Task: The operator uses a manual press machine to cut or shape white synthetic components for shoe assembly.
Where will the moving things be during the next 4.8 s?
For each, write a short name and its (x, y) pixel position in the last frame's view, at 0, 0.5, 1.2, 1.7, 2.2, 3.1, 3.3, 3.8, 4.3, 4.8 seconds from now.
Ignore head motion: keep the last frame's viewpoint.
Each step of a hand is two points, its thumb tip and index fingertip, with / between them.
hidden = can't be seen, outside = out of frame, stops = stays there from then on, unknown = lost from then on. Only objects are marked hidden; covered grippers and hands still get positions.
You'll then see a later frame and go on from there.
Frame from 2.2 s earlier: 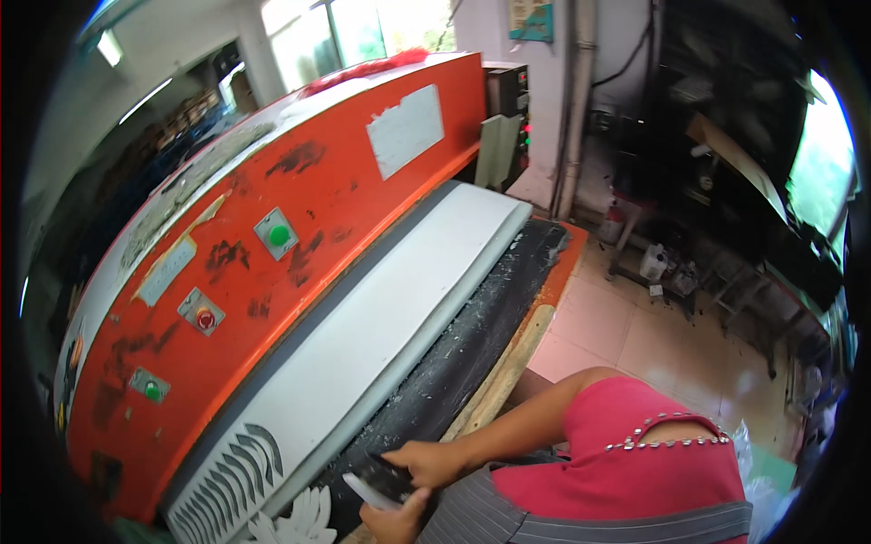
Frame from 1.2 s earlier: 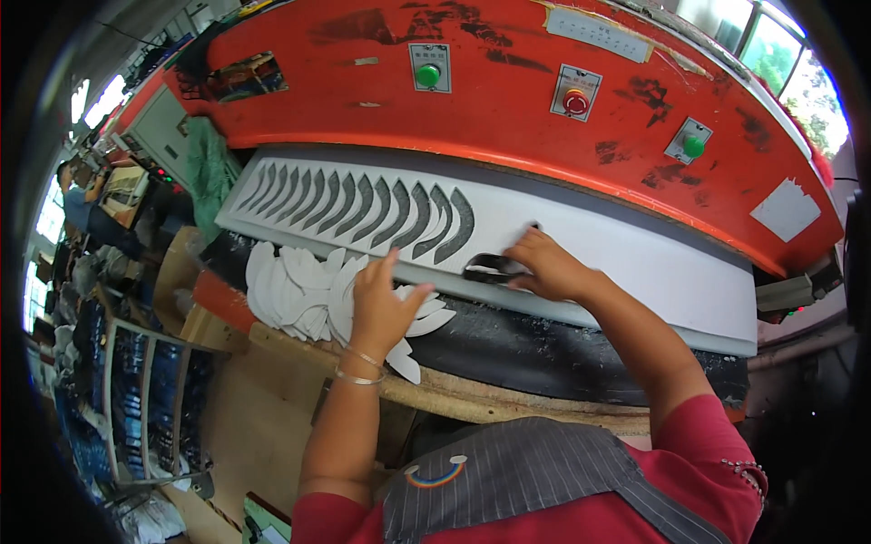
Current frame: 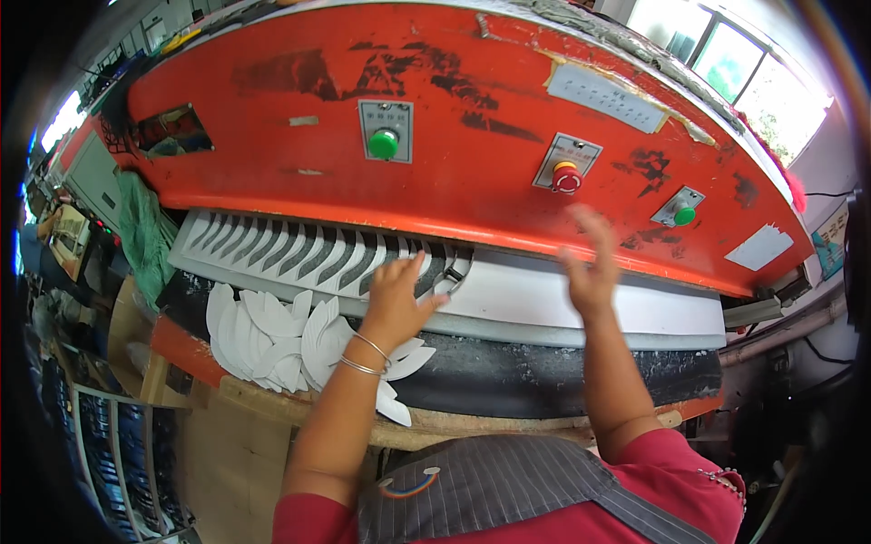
curved metal cutting die: (459, 265) (459, 265) (459, 265) (444, 300) (478, 369) (472, 482) (425, 456) (526, 381) (475, 317) (480, 320)
stack of white crescent cutouts: hidden hidden hidden hidden hidden (438, 485) (396, 459) (351, 451) (350, 413) (350, 413)
left hand: (441, 294)/(423, 255) (412, 192)/(391, 216) (468, 428)/(456, 429) (442, 392)/(428, 356) (428, 408)/(421, 367) (486, 531)/(471, 501) (447, 485)/(436, 469) (354, 428)/(362, 422) (467, 382)/(448, 347) (465, 376)/(453, 351)
right hand: (561, 248)/(578, 213) (695, 188)/(715, 174) (487, 451)/(485, 424) (450, 343)/(437, 328) (497, 410)/(480, 378) (456, 502)/(443, 473) (451, 479)/(426, 452) (525, 382)/(513, 380) (489, 353)/(467, 328) (486, 356)/(493, 296)

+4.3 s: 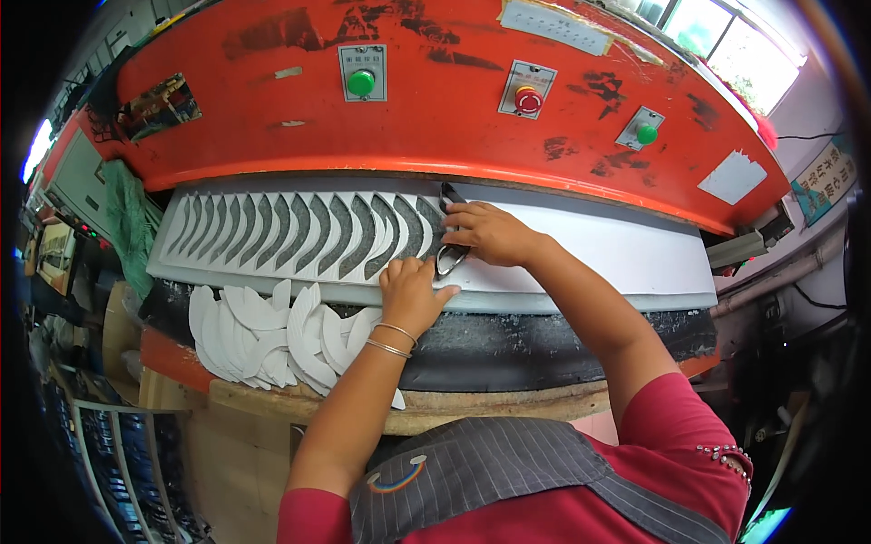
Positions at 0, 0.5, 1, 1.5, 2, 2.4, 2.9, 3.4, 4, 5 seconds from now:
curved metal cutting die: (455, 231) (460, 233) (453, 238) (453, 238) (453, 238) (453, 238) (455, 266) (542, 364) (542, 432) (596, 332)
left hand: (453, 291)/(432, 259) (451, 286)/(437, 263) (440, 258)/(421, 232) (377, 171)/(361, 196) (459, 373)/(452, 376) (457, 390)/(445, 396) (434, 361)/(425, 321) (536, 421)/(520, 359) (569, 470)/(554, 433) (485, 408)/(481, 409)
right hand: (471, 264)/(448, 241) (469, 267)/(469, 210) (529, 198)/(541, 165) (638, 116)/(649, 102) (477, 404)/(468, 362) (479, 413)/(473, 392) (458, 302)/(456, 296) (546, 399)/(543, 343) (539, 455)/(523, 414) (611, 309)/(591, 331)

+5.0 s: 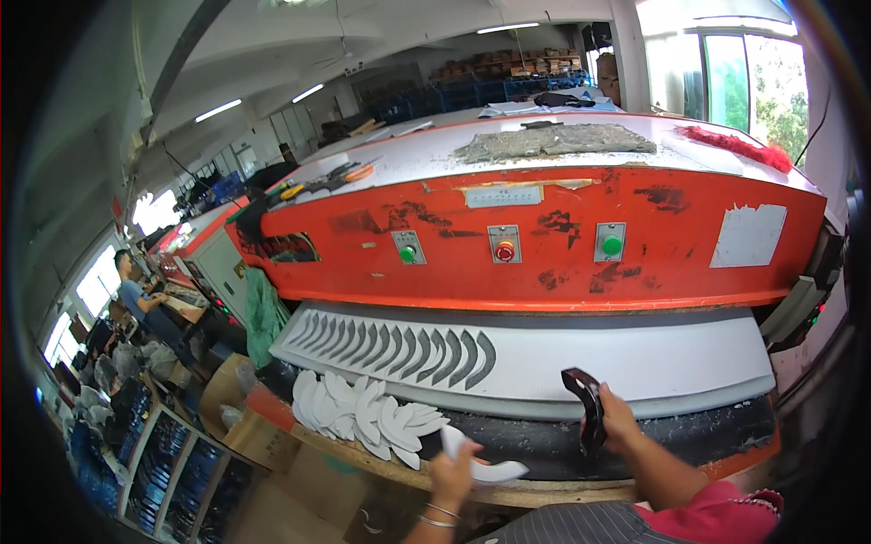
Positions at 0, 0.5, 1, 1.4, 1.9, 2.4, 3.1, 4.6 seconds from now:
curved metal cutting die: (588, 407) (508, 352) (507, 353) (505, 352) (506, 361) (485, 337) hidden (518, 436)
stack of white crescent cutouts: (474, 466) (412, 418) stops
left hand: (471, 442)/(477, 449) (486, 399)/(471, 373) (500, 395)/(493, 378) (498, 395)/(492, 378) (498, 389)/(491, 375) (421, 306)/(419, 314) (495, 455)/(491, 455) (523, 482)/(523, 432)
right hand: (600, 387)/(584, 405) (526, 359)/(511, 357) (513, 388)/(518, 357) (512, 384)/(518, 359) (514, 378)/(515, 352) (597, 240)/(602, 220) (510, 476)/(507, 443) (523, 457)/(531, 427)

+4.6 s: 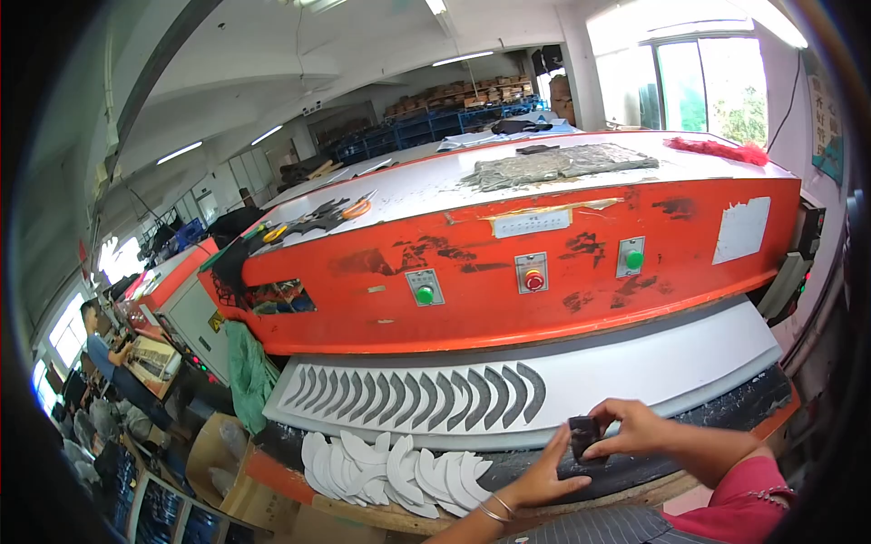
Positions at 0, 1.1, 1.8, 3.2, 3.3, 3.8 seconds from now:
curved metal cutting die: (584, 438) (521, 463) (577, 391) (551, 385) (551, 385) hidden
stack of white crescent cutouts: hidden (499, 468) (445, 478) hidden hidden hidden
left hand: (581, 471)/(569, 428) (523, 461)/(522, 462) (446, 460)/(429, 459) (543, 421)/(530, 402) (506, 386)/(496, 375) (483, 375)/(471, 393)
right hand: (585, 453)/(584, 425) (530, 474)/(524, 452) (573, 394)/(572, 393) (566, 394)/(568, 365) (601, 325)/(604, 303) (617, 278)/(619, 257)

